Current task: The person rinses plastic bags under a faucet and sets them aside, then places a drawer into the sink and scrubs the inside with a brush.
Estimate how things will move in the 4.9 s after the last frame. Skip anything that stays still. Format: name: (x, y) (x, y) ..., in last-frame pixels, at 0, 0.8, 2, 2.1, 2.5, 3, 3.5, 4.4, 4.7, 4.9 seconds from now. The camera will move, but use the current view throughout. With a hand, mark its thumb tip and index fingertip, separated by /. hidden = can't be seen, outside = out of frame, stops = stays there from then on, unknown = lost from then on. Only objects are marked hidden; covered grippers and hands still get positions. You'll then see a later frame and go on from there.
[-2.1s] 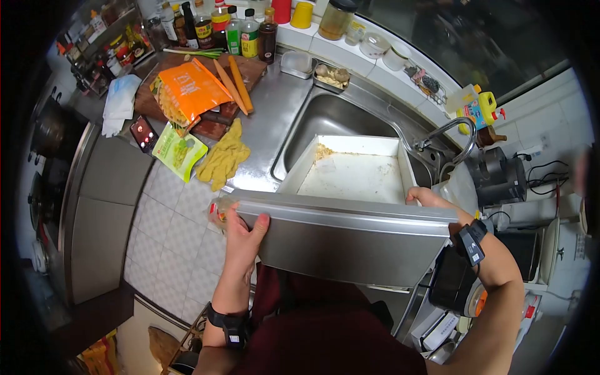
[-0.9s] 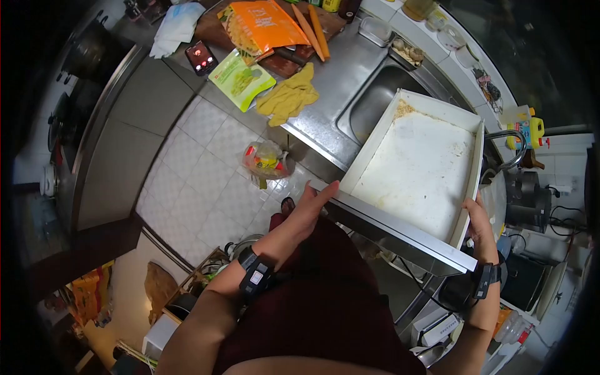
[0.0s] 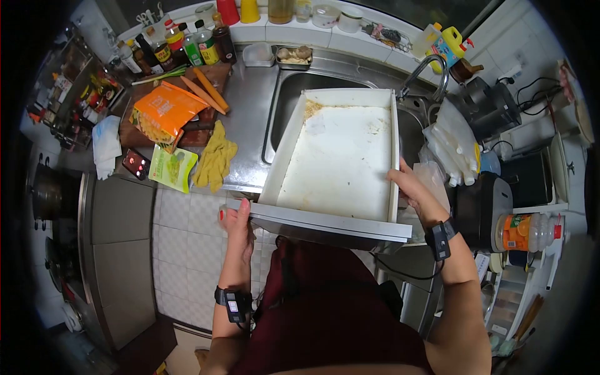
white drawer with metal front: (337, 164) (342, 150) (310, 163) (315, 153) (324, 153) (327, 148) (312, 149) (304, 160) (298, 144) (282, 134)
left hand: (245, 200)/(247, 197) (279, 215)/(288, 206) (275, 224)/(301, 210) (277, 223)/(302, 208) (274, 231)/(293, 215) (276, 221)/(290, 209) (264, 222)/(265, 213) (241, 212)/(247, 201) (257, 209)/(268, 201) (248, 204)/(265, 196)
right hand: (389, 175)/(390, 151) (344, 109)/(361, 88) (264, 116)/(274, 121) (290, 104)/(300, 106) (296, 112)/(314, 88) (314, 103)/(330, 80) (316, 106)/(334, 83) (293, 77)/(314, 85) (296, 66)/(318, 79) (292, 43)/(314, 60)

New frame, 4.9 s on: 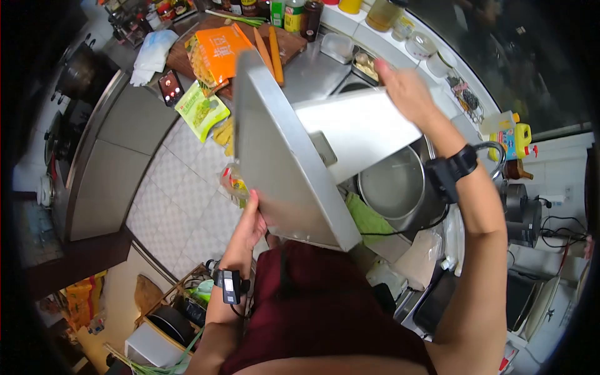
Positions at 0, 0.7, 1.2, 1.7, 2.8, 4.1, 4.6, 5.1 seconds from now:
white drawer with metal front: (319, 145) (327, 168) (346, 195) (362, 193) (362, 199) (387, 194) (396, 189) (394, 186)
left hand: (251, 191)/(272, 189) (252, 215)/(275, 211) (255, 207)/(263, 191) (277, 209)/(268, 185) (275, 200)/(267, 183) (318, 202)/(307, 184) (320, 195)/(309, 184) (323, 191)/(303, 168)
right hand: (379, 63)/(390, 90) (379, 60)/(395, 96) (431, 122)/(422, 147) (438, 179)/(423, 192) (416, 230)/(404, 229) (424, 173)/(432, 167) (454, 175)/(454, 172) (453, 165)/(461, 162)

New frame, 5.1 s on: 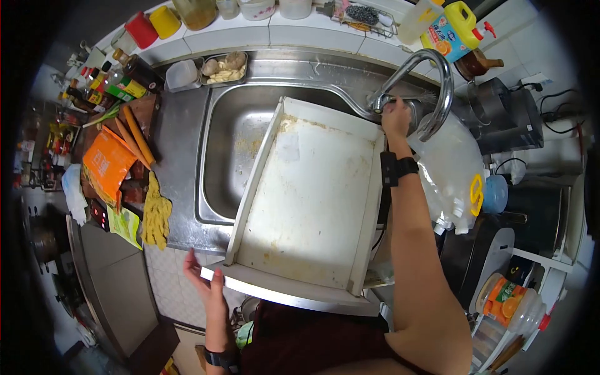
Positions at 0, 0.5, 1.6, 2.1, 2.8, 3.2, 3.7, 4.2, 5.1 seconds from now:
gray scrub brush: hidden hidden (377, 117) (364, 167) (334, 146) (344, 157) (330, 155) (313, 128) (295, 141)
left hand: (218, 270)/(195, 253) (278, 174)/(260, 152) (277, 163)/(257, 147) (276, 168)/(259, 151) (273, 173)/(263, 144) (292, 169)/(294, 154) (299, 178)/(301, 161) (262, 167)/(259, 141) (262, 164)/(258, 141)
right hand: (390, 106)/(398, 96) (389, 99)/(396, 97) (374, 116)/(371, 117) (377, 184)/(377, 178) (344, 163)/(343, 158) (362, 173)/(361, 169) (349, 175)/(342, 166) (328, 143)/(323, 138) (313, 146)/(312, 147)

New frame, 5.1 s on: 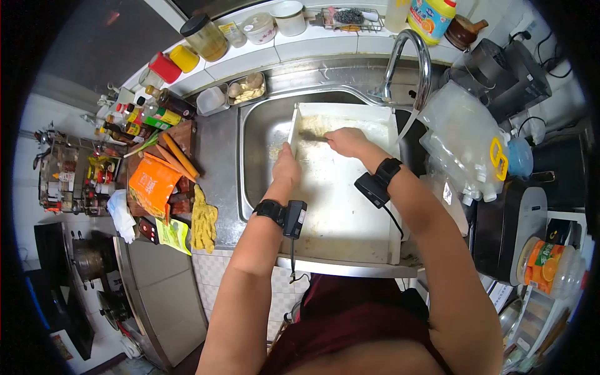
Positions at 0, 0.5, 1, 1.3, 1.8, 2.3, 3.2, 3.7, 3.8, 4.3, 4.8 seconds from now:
gray scrub brush: (316, 138) (312, 127) (380, 136) (380, 137) (359, 134) (312, 142) (302, 137) (314, 118) (312, 109) (326, 125) (306, 120)
right hand: (332, 139)/(332, 140) (326, 139)/(324, 136) (381, 153)/(383, 147) (380, 147)/(381, 148) (368, 153)/(367, 148) (328, 151)/(321, 146) (319, 157)/(317, 147) (333, 135)/(327, 128) (332, 126)/(325, 117) (345, 139)/(333, 130) (327, 134)/(316, 128)

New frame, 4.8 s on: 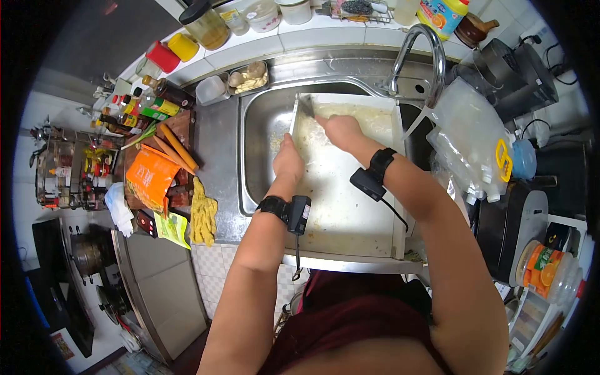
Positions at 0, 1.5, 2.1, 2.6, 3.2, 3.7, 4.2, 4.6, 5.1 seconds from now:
gray scrub brush: (310, 112) (387, 124) (315, 123) (374, 115) (311, 138) (350, 171) (325, 182) (323, 173) (378, 165)
right hand: (332, 127)/(321, 120) (390, 142)/(389, 137) (330, 138)/(324, 130) (388, 140)/(385, 127) (330, 150)/(325, 147) (380, 182)/(365, 174) (355, 191)/(339, 184) (353, 185)/(337, 178) (388, 190)/(387, 180)

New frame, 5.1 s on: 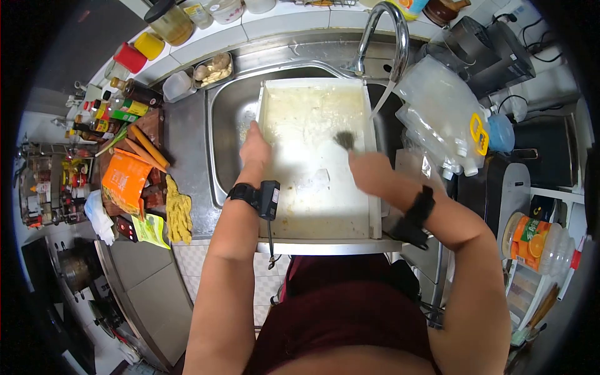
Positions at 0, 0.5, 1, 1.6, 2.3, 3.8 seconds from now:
gray scrub brush: (347, 144) (353, 105) (364, 102) (338, 104) (269, 96) (314, 196)
right hand: (359, 170)/(357, 159) (351, 125)/(353, 125) (380, 119)/(378, 109) (351, 118)/(350, 113) (287, 111)/(281, 103) (342, 188)/(324, 186)

